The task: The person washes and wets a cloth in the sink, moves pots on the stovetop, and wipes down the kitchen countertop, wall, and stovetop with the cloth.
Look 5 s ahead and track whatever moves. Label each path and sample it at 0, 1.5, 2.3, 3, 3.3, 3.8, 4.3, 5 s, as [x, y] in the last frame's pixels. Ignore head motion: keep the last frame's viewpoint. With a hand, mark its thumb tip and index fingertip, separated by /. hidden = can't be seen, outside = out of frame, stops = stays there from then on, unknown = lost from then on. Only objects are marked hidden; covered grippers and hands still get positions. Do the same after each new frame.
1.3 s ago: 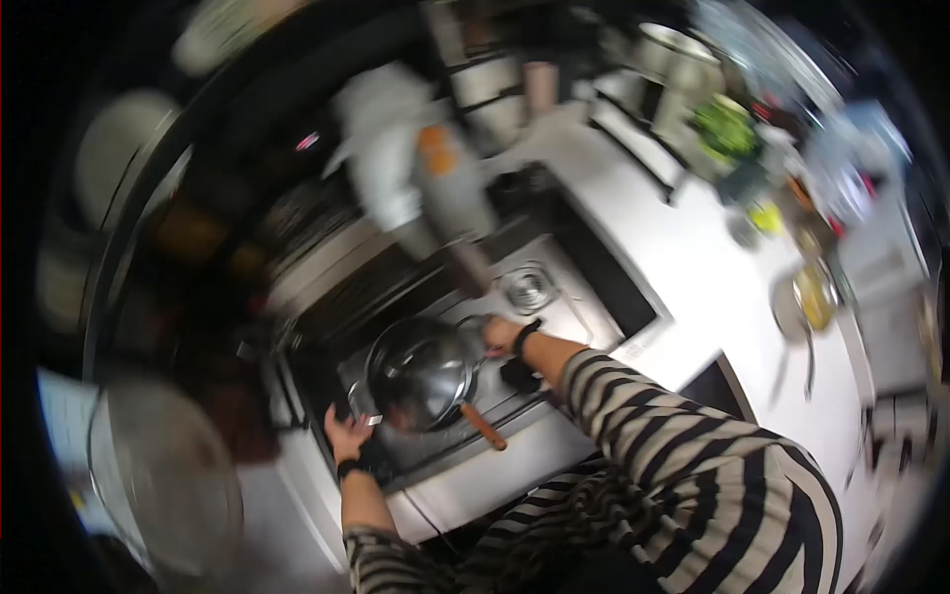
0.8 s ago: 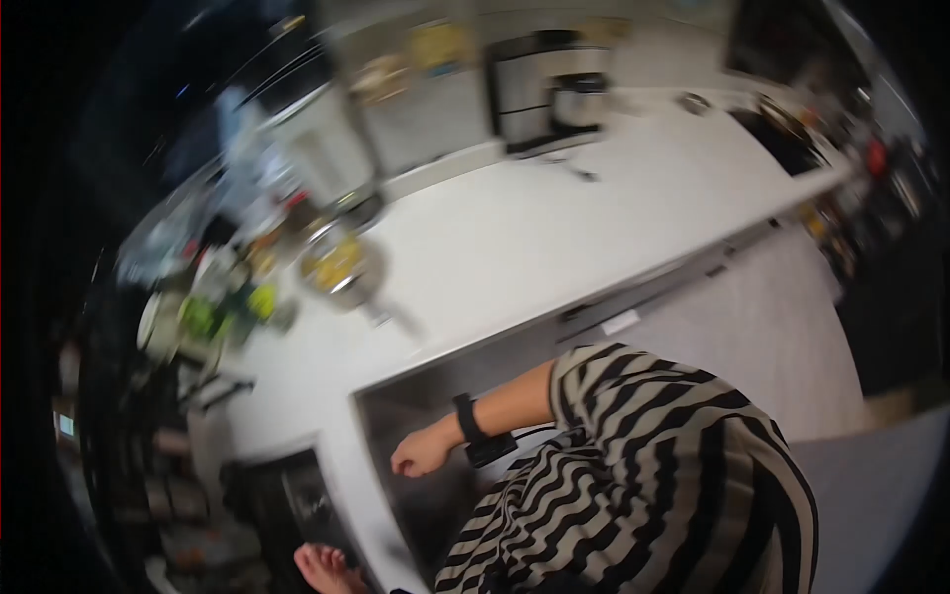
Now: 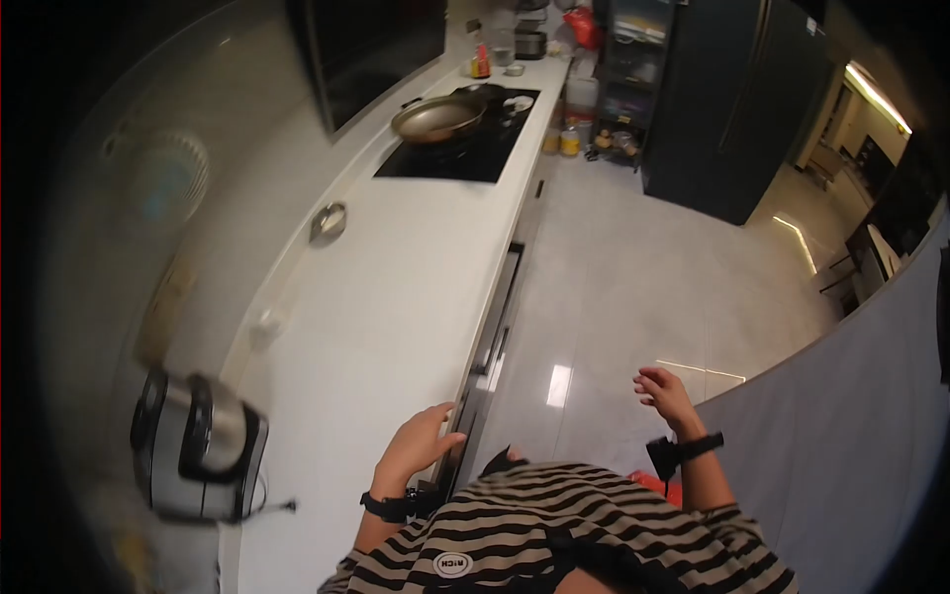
white cloth: [518, 102] [515, 112] [503, 75] [450, 60] [416, 41] [415, 46] [420, 60] [406, 52]
left hand: [464, 438]/[452, 407] [542, 90]/[535, 90] [508, 62]/[505, 62] [516, 59]/[508, 56] [511, 68]/[503, 69] [500, 82]/[493, 83] [498, 86]/[491, 85] [498, 94]/[491, 95]
right hand: [639, 380]/[636, 374] [527, 95]/[533, 96] [515, 68]/[506, 67] [470, 32]/[466, 31] [443, 17]/[447, 9] [431, 23]/[442, 17] [429, 36]/[437, 28] [419, 39]/[422, 26]

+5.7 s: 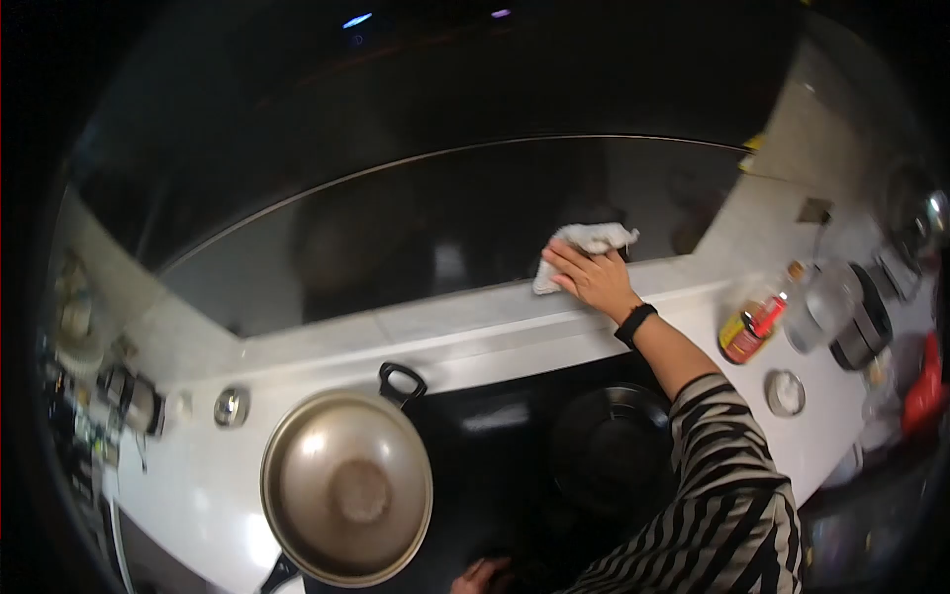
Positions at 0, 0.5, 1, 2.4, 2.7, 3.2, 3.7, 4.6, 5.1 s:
white cloth: [583, 249] [480, 192] [697, 217] [191, 285] [233, 311] [441, 262] [690, 237] [494, 271] [547, 252]
left hand: [512, 576]/[509, 563] [535, 562]/[535, 548] [578, 556]/[579, 541] outside outside outside outside/[499, 592] outside outside
right hand: [555, 276]/[538, 251] [475, 239]/[446, 195] [690, 215]/[730, 202] [216, 321]/[183, 310] [261, 332]/[233, 327] [458, 294]/[417, 289] [675, 253]/[688, 226] [478, 261]/[494, 261] [561, 251]/[566, 234]

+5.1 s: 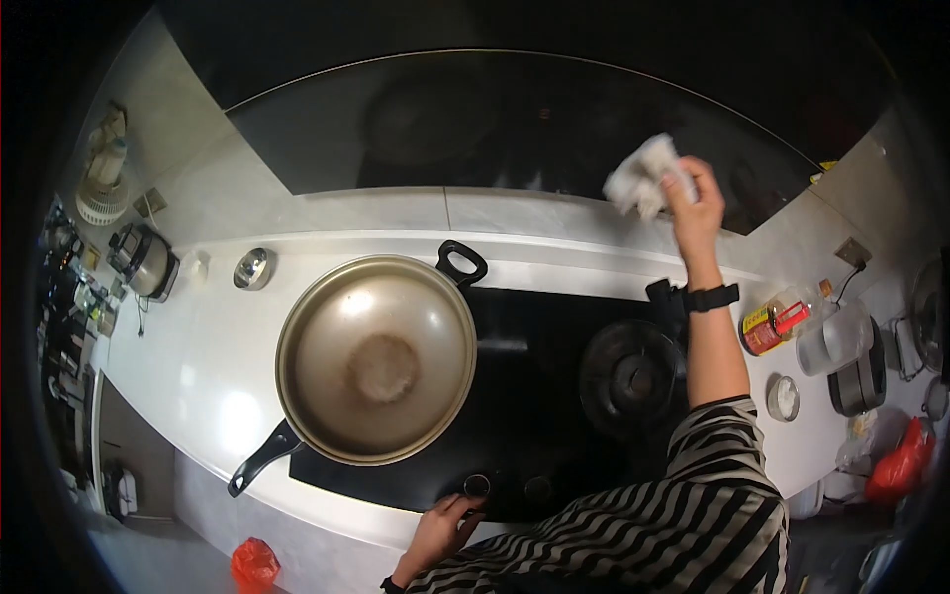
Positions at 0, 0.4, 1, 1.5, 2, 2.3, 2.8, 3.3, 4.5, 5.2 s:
white cloth: [649, 177] [688, 130] [562, 196] [577, 349] [527, 438] [656, 308] [644, 190] [500, 230] [637, 288] [482, 299]
left hand: [480, 517]/[479, 501] [489, 503]/[487, 486] [497, 495]/[496, 479] [522, 471]/[517, 429] [514, 421]/[531, 415] [556, 441]/[572, 428] [499, 467]/[506, 450] [472, 469]/[480, 451] [501, 460]/[506, 443] [478, 479]/[483, 458]
right hand: [661, 181]/[669, 168] [671, 147]/[683, 121] [571, 216]/[553, 198] [605, 338]/[578, 318] [548, 455]/[531, 435] [663, 320]/[666, 292] [633, 207]/[650, 175] [514, 236]/[493, 218] [632, 289]/[634, 285] [490, 303]/[482, 300]

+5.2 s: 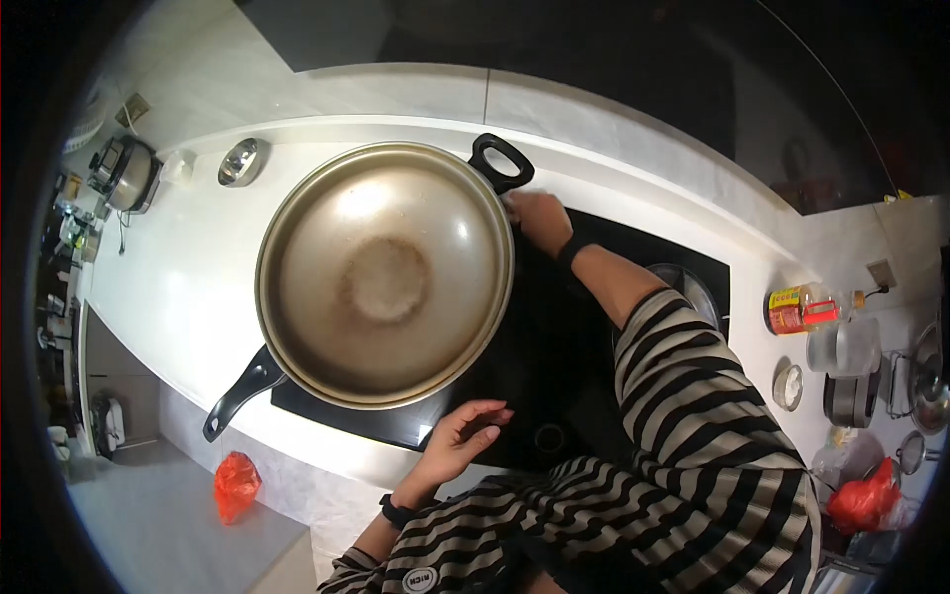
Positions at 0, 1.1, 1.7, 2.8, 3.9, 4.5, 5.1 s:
white cloth: [512, 208] [566, 312] [615, 482] [616, 454] [554, 220] [508, 340] [565, 435]
left hand: [495, 430]/[501, 404] [506, 462]/[513, 438] [577, 469]/[583, 441] [529, 494]/[528, 489] [417, 446]/[386, 419] stops
right hand: [521, 214]/[512, 210] [567, 336]/[540, 313] [628, 480]/[622, 465] [617, 460]/[618, 438] [563, 218]/[571, 204] [518, 343]/[486, 339] [564, 450]/[564, 427]

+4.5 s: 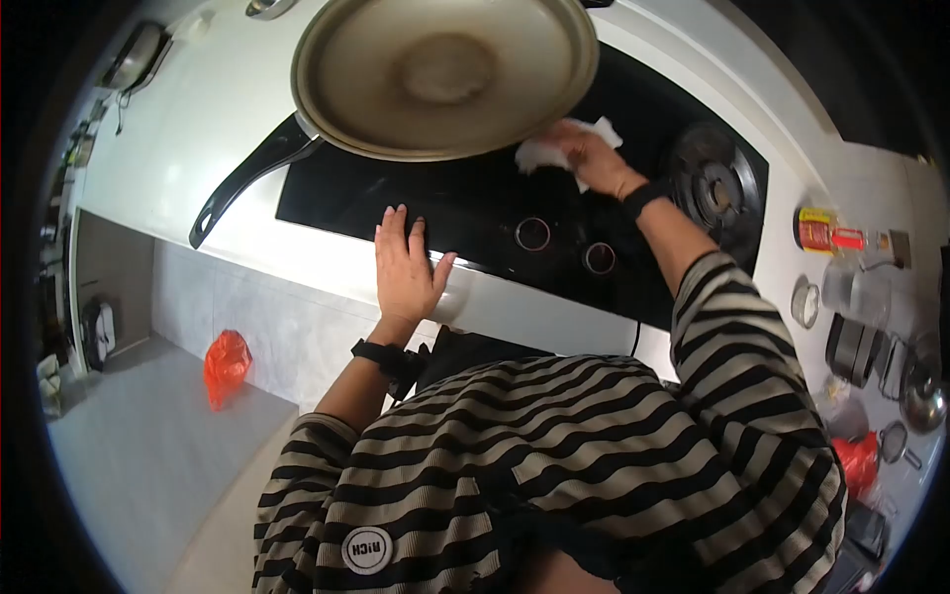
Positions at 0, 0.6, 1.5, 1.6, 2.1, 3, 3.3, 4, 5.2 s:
white cloth: [566, 150] [617, 261] [531, 283] [526, 281] [400, 256] [296, 225] [558, 297] [225, 218] [578, 241]
left hand: [451, 253]/[419, 218] [448, 255]/[422, 222] [447, 253]/[422, 222] [443, 253]/[419, 223] [270, 305]/[268, 273] [210, 256]/[207, 236] [236, 220]/[224, 199] [230, 218]/[216, 197] [496, 220]/[507, 206]
right hand: [575, 157]/[543, 145] [613, 280]/[619, 249] [544, 311]/[542, 281] [532, 301]/[545, 268] [392, 289]/[411, 244] [335, 241]/[312, 221] [556, 320]/[553, 295] [242, 223]/[237, 215] [554, 270]/[574, 234]

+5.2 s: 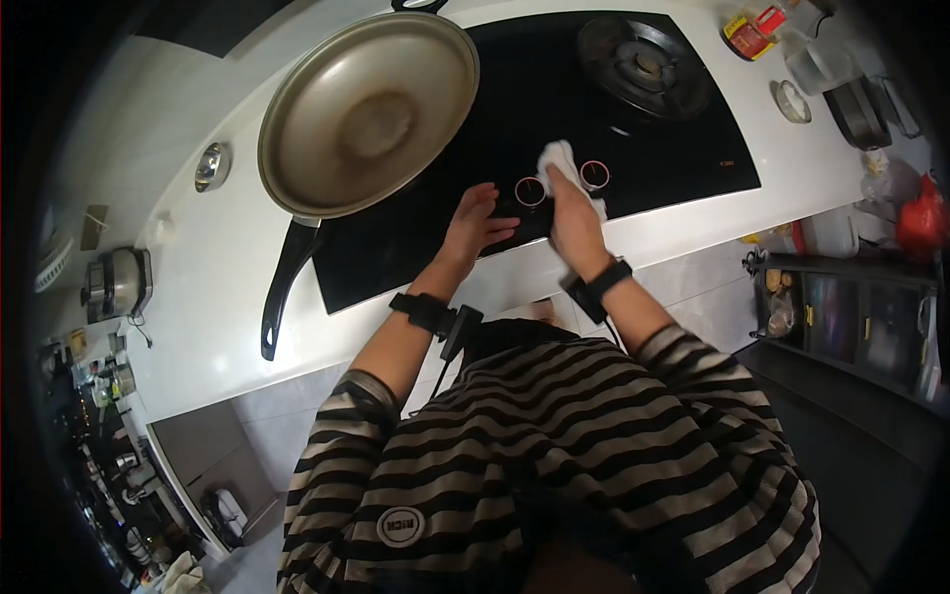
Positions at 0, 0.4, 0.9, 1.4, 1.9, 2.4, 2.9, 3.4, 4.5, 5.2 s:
white cloth: [563, 172] [529, 228] [476, 171] [387, 228] [498, 225] [444, 289] [270, 349] [371, 326] [598, 154] [497, 28]
left hand: [489, 198]/[493, 186] [424, 254]/[434, 242] [358, 319]/[372, 305] [317, 371]/[333, 359] [333, 344]/[352, 334] [342, 353]/[363, 340] [282, 445]/[291, 431] [338, 352]/[359, 327] [492, 258]/[495, 248] [448, 303]/[407, 247]
right hand: [563, 208]/[555, 169] [523, 243]/[507, 220] [467, 182]/[471, 153] [380, 254]/[366, 232] [533, 255]/[521, 222] [452, 319]/[444, 287] [285, 361]/[272, 357] [380, 325]/[362, 295] [619, 178]/[598, 163] [494, 52]/[484, 32]

